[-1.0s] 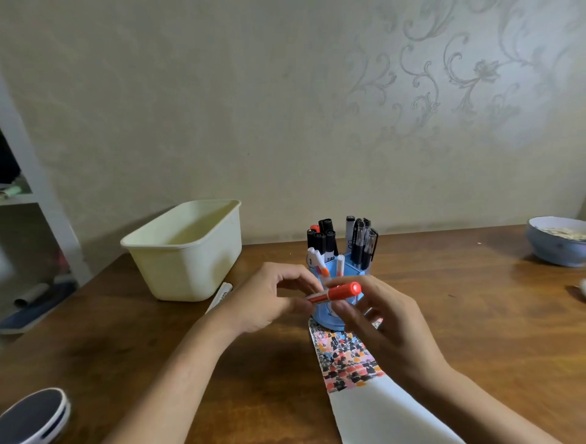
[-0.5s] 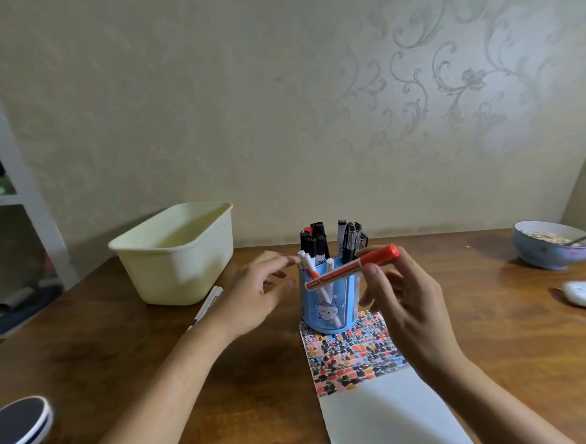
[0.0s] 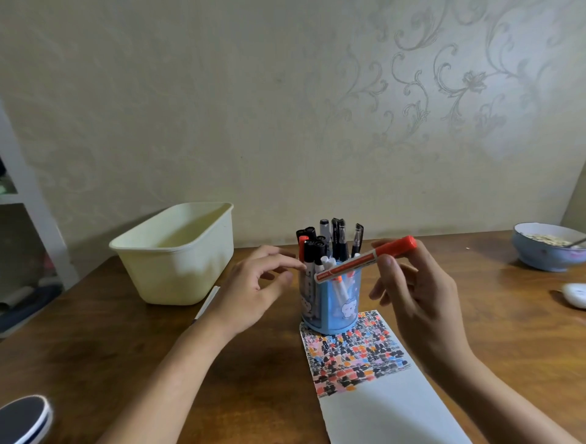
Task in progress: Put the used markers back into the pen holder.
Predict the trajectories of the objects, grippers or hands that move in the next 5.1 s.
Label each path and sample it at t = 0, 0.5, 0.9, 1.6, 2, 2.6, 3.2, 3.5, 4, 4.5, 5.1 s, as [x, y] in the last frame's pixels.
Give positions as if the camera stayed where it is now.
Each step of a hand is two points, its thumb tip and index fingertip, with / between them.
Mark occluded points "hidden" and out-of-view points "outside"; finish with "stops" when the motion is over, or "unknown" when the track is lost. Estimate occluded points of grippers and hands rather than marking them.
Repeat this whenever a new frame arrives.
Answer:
red-capped marker: [366, 259] [367, 253] [391, 237] [349, 260] [343, 231] stops
black-capped white marker: [209, 301] [209, 301] [209, 301] [209, 301] [209, 301] [217, 324] [303, 296] [324, 295] [352, 274] [356, 274] [367, 251]
left hand: [290, 273]/[304, 265] [296, 280]/[313, 274] [292, 280]/[308, 267] [292, 281]/[306, 266] [228, 281]/[255, 277] [201, 309]/[233, 312] [294, 304]/[303, 297] [310, 292]/[314, 282] [304, 280]/[304, 243] [296, 278]/[307, 263] [294, 281]/[312, 269]
right hand: [386, 258]/[375, 252] [381, 251]/[384, 226] [407, 234]/[414, 210] [354, 259]/[356, 236] [352, 281]/[346, 256] [328, 316]/[317, 302] [317, 325]/[312, 294] [339, 300]/[330, 288] [372, 270]/[363, 266] [376, 267]/[366, 263] [391, 239]/[382, 239]

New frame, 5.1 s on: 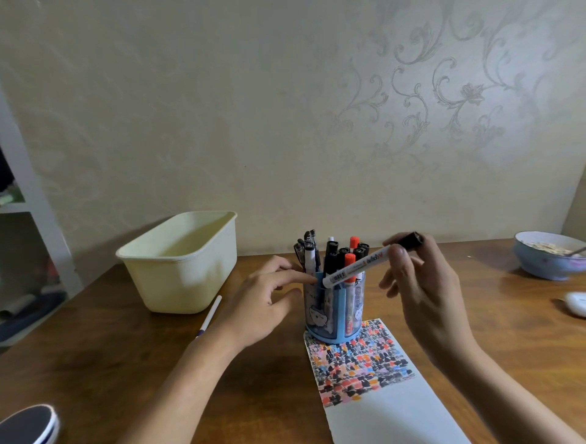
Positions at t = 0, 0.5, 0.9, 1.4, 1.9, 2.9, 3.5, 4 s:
black-capped white marker: [371, 261] [351, 261] [336, 280] stops
thin white pen with blue band: [210, 316] [210, 316] [210, 316] [210, 316] [180, 349] [277, 305] [370, 278] [388, 261]
left hand: [299, 290]/[316, 278] [303, 287]/[319, 284] [299, 289]/[320, 286] [207, 304]/[238, 320] [199, 305]/[228, 316] [275, 306]/[286, 302] [311, 284]/[322, 270] [307, 288]/[313, 274]
right hand: [394, 250]/[385, 249] [364, 247]/[388, 217] [348, 269]/[337, 251] [351, 312]/[338, 277] [340, 323]/[325, 305] [332, 326]/[322, 307] [399, 263]/[387, 272] [418, 250]/[406, 233]

